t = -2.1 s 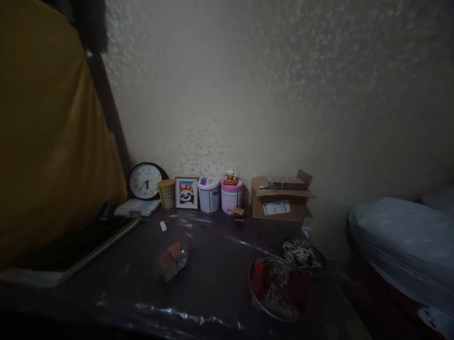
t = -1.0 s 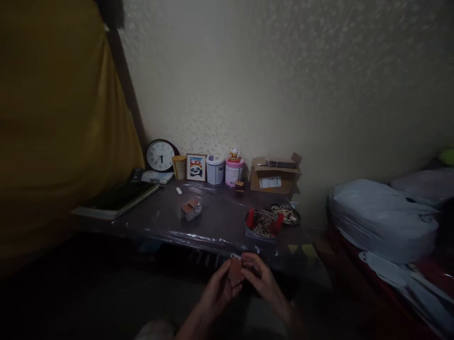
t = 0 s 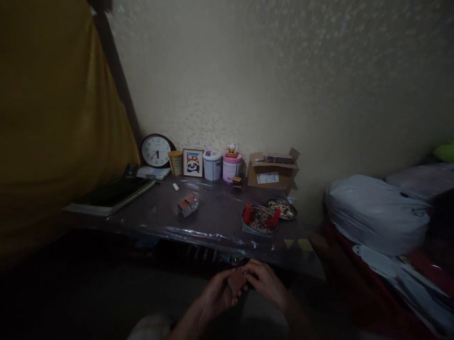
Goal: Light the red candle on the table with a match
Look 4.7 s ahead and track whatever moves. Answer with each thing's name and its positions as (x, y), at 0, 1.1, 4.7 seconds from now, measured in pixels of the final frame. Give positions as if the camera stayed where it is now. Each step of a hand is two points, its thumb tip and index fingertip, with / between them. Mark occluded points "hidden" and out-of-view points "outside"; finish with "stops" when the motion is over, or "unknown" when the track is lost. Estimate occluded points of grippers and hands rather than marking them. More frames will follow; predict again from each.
small brown matchbox: (237, 280) (235, 270) (231, 258)
left hand: (236, 267)/(246, 275) (231, 263)/(237, 252) (227, 256)/(229, 255)
right hand: (246, 274)/(240, 276) (250, 257)/(249, 260) unknown

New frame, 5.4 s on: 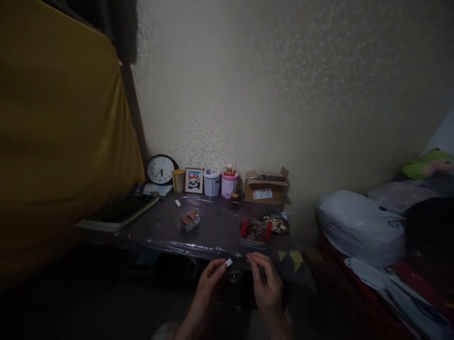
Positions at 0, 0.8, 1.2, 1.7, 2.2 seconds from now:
small brown matchbox: (227, 266) (221, 269) (202, 272) (202, 275) (201, 276)
wooden matchstick: (243, 256) (253, 252) (255, 246) (258, 239) (253, 229)
left hand: (225, 266)/(227, 262) (219, 268)/(220, 266) (199, 271)/(202, 268) (198, 276)/(203, 272) (197, 275)/(202, 271)
right hand: (252, 265)/(247, 262) (259, 255)/(256, 254) unknown

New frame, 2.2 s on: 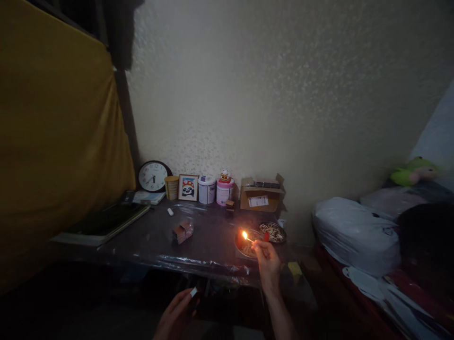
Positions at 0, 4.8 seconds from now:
small brown matchbox: (193, 297) (212, 305)
right hand: (256, 245)/(255, 244) (214, 302)/(213, 305)

